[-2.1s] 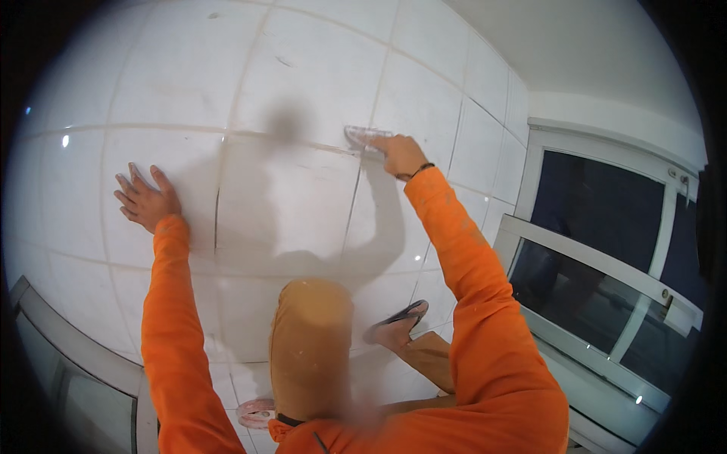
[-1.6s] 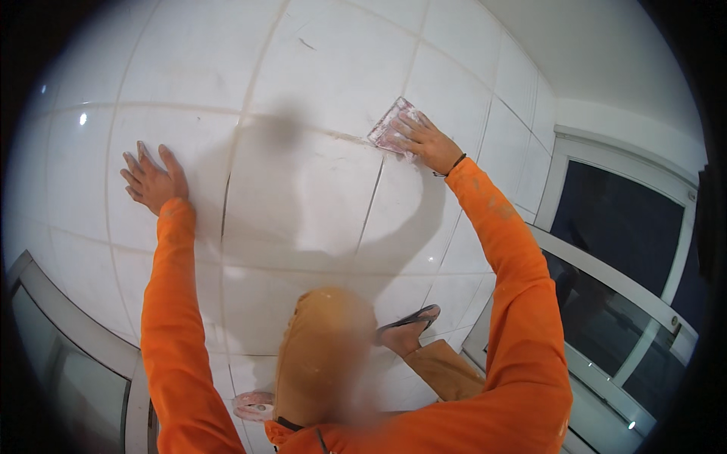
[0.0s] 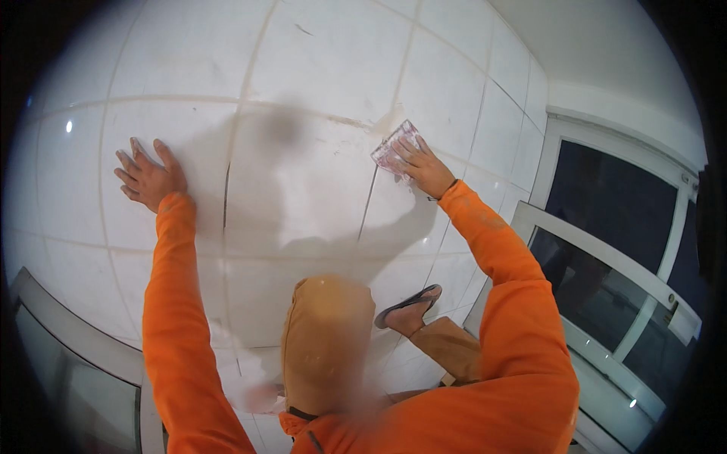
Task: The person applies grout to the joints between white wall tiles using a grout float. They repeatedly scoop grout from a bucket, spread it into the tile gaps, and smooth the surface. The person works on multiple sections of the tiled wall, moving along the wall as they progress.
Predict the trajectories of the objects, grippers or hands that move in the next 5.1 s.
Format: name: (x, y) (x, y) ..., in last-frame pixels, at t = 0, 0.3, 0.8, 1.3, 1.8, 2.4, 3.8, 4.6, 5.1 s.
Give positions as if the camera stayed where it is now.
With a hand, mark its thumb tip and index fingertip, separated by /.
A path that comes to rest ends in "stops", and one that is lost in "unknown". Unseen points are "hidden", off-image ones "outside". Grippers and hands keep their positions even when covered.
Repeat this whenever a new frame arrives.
pink plastic grout spreader: (398, 150) (409, 95) (371, 189) (340, 158) (338, 118) (371, 128) (408, 169) (348, 229) (288, 265)
right hand: (409, 167)/(385, 157) (428, 126)/(407, 95) (392, 206)/(365, 177) (337, 192)/(326, 160) (354, 138)/(322, 135) (381, 157)/(358, 135) (414, 177)/(405, 157) (363, 235)/(360, 220) (300, 283)/(294, 271)

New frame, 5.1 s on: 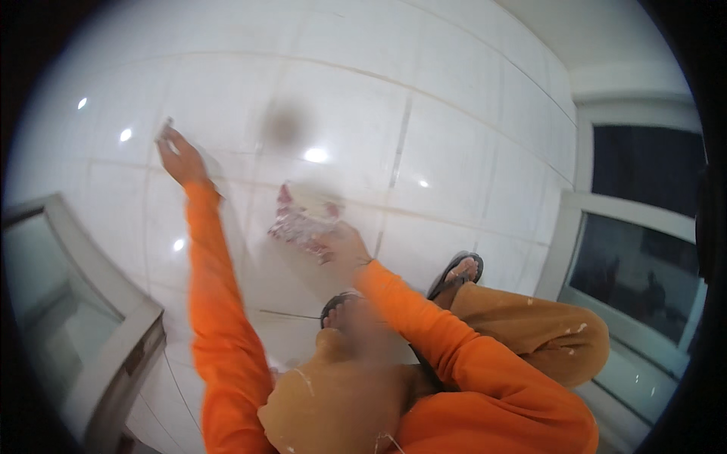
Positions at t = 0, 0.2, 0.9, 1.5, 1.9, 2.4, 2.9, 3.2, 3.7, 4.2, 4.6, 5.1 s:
pink plastic grout spreader: (307, 216) (265, 237) (245, 385) (217, 379) (210, 390) (203, 396) (218, 395) (222, 381) (232, 356) (207, 371) (201, 385) (204, 390)
grout-covered putty knife: (246, 366) (242, 361) (230, 346) (217, 348) (214, 362) (208, 370) (199, 374) (202, 358) (244, 333) (241, 320) (241, 344) (281, 387)
left hand: (172, 132)/(174, 125) (216, 266)/(217, 249) (243, 395)/(240, 378) (221, 391)/(215, 380) (214, 401)/(203, 394) (213, 399)/(203, 394) (229, 398)/(215, 392) (231, 390)/(216, 384) (237, 367)/(234, 359) (217, 379)/(209, 373) (209, 397)/(206, 386) (211, 399)/(205, 387)
right hand: (315, 236)/(313, 228) (285, 260)/(281, 247) (252, 336)/(233, 328) (245, 322)/(227, 314) (243, 332)/(220, 332) (242, 343)/(216, 343) (239, 349)/(212, 345) (237, 335)/(213, 325) (264, 322)/(263, 314) (269, 309)/(246, 299) (281, 343)/(255, 327) (307, 383)/(283, 372)

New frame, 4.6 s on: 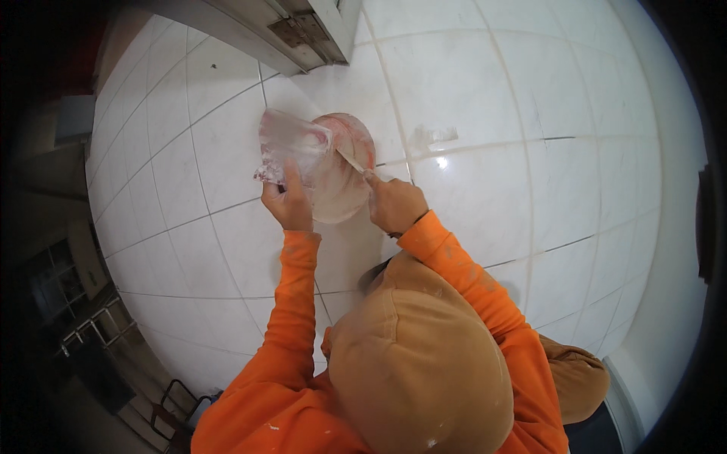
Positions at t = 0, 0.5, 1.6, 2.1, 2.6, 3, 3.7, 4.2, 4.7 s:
pink plastic grout spreader: (292, 149) (288, 154) (291, 185) (270, 176) (420, 136) (518, 122) (472, 93) (495, 90) (500, 108)
grout-covered putty knife: (360, 168) (329, 223) (338, 177) (305, 176) stops
left hand: (286, 161)/(289, 156) (284, 163)/(287, 155) (286, 181)/(295, 168) (251, 180)/(265, 167) (404, 138)/(416, 140) (437, 201)/(431, 208) (438, 234)/(436, 231) stops
right hand: (378, 201)/(371, 175) (350, 242)/(340, 219) (372, 192)/(348, 176) (322, 199)/(310, 185) (409, 158)/(414, 139) (519, 126)/(522, 123) (488, 105)/(481, 95) (502, 111)/(492, 93) (502, 125)/(490, 107)

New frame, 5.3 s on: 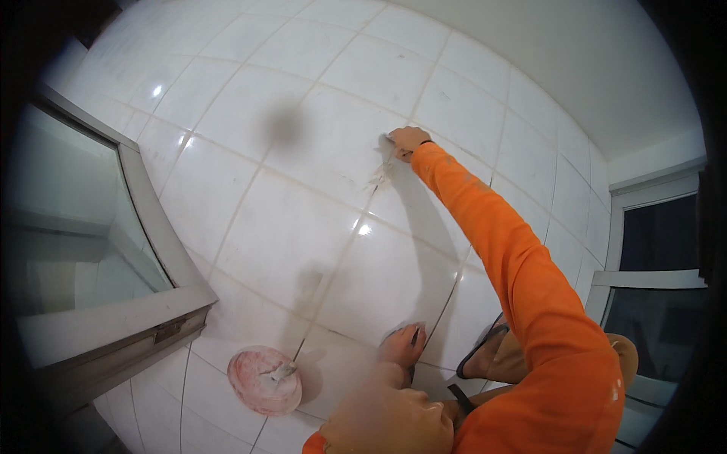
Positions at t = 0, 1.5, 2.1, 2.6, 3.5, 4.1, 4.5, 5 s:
pink plastic grout spreader: (391, 140) (352, 194) (388, 180) (390, 133) (407, 214) (420, 192) (497, 186) (477, 213)
left hand: (419, 329)/(416, 327) (419, 332)/(414, 329) (419, 331)/(415, 329) (420, 331)/(416, 328) (419, 327)/(415, 323) (411, 329)/(409, 329) (411, 330)/(409, 331) (404, 336)/(401, 337)
right hand: (396, 155)/(383, 145) (369, 208)/(350, 196) (401, 195)/(377, 190) (405, 148)/(385, 133) (410, 211)/(407, 201) (430, 191)/(428, 187) (499, 198)/(499, 181) (484, 232)/(473, 216)

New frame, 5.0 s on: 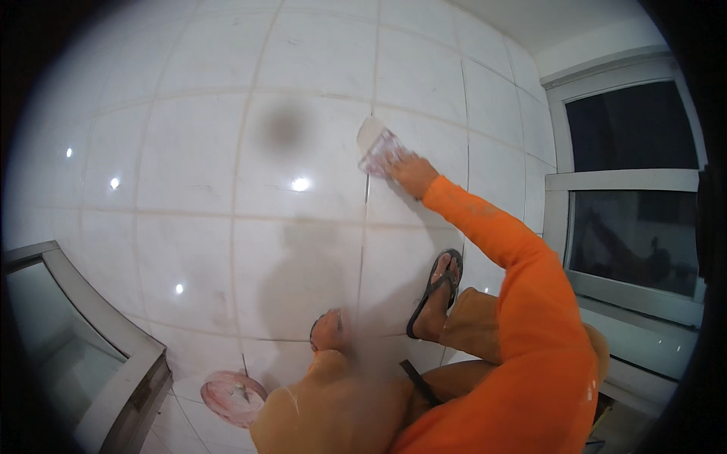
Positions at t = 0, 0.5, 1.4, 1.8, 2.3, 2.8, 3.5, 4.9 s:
pink plastic grout spreader: (384, 154) (357, 123) (359, 143) (366, 156) (365, 183) (350, 173) (377, 192) (401, 232)
right hand: (398, 173)/(379, 159) (379, 134)/(359, 126) (372, 157)/(362, 150) (368, 176)/(359, 154) (373, 198)/(351, 184) (363, 186)/(338, 176) (390, 204)/(366, 187) (422, 248)/(393, 248)

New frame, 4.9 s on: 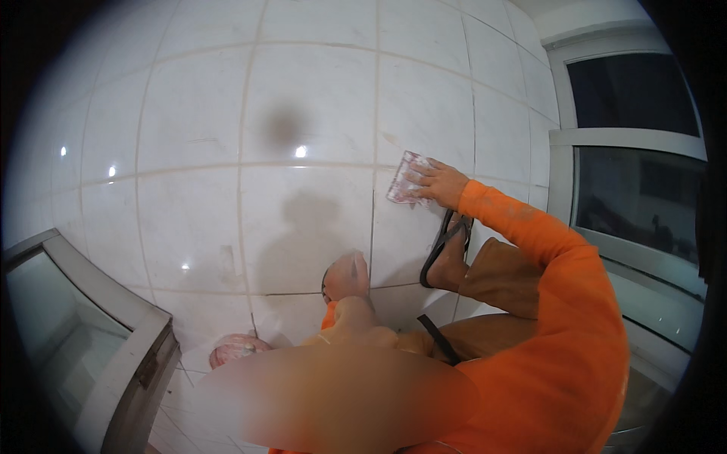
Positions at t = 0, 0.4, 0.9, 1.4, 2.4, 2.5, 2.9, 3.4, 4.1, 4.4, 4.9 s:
pink plastic grout spreader: (410, 178) (394, 166) (498, 197) (506, 144) (469, 91) (466, 84) (453, 111) (473, 117) (461, 99) (468, 162) (461, 137)
left hand: (358, 257)/(356, 257) (357, 259)/(355, 260) (354, 275)/(352, 277) (347, 258)/(344, 265) (338, 265)/(336, 276) (338, 263)/(335, 272) (330, 268)/(330, 277) (363, 270)/(360, 264) (364, 273)/(362, 274) (370, 275)/(368, 272) (371, 277)/(370, 272)
right hand: (432, 194)/(403, 194) (411, 182)/(382, 178) (509, 201)/(501, 186) (508, 142)/(507, 139) (479, 102)/(472, 95) (482, 94)/(474, 89) (476, 123)/(452, 113) (479, 130)/(473, 121) (476, 115)/(461, 101) (480, 175)/(461, 162) (459, 154)/(462, 133)

